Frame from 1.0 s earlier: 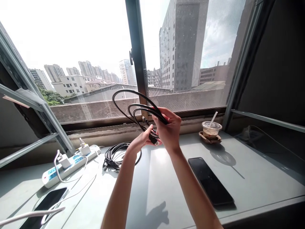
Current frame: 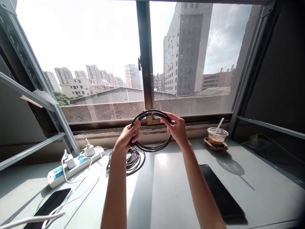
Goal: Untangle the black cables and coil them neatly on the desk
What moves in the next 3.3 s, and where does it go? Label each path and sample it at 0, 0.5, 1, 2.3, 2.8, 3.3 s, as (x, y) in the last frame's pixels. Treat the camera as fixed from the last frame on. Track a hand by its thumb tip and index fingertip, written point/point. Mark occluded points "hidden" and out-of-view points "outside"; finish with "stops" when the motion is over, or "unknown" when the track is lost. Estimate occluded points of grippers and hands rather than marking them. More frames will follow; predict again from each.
small black cable coil: (152, 130) (156, 136) (153, 143) (158, 145) (160, 153) (156, 156)
large black cable bundle: (128, 161) (128, 161) (128, 161) (128, 161) (126, 157) (126, 154)
left hand: (141, 120)/(139, 128) (144, 116)/(145, 121) (151, 125)/(149, 123) (149, 134)/(149, 137) (145, 149)/(135, 144) (128, 138)/(123, 133)
right hand: (162, 118)/(160, 112) (156, 122)/(155, 115) (151, 131)/(149, 121) (161, 132)/(160, 130) (164, 143)/(165, 142) (159, 144)/(160, 143)

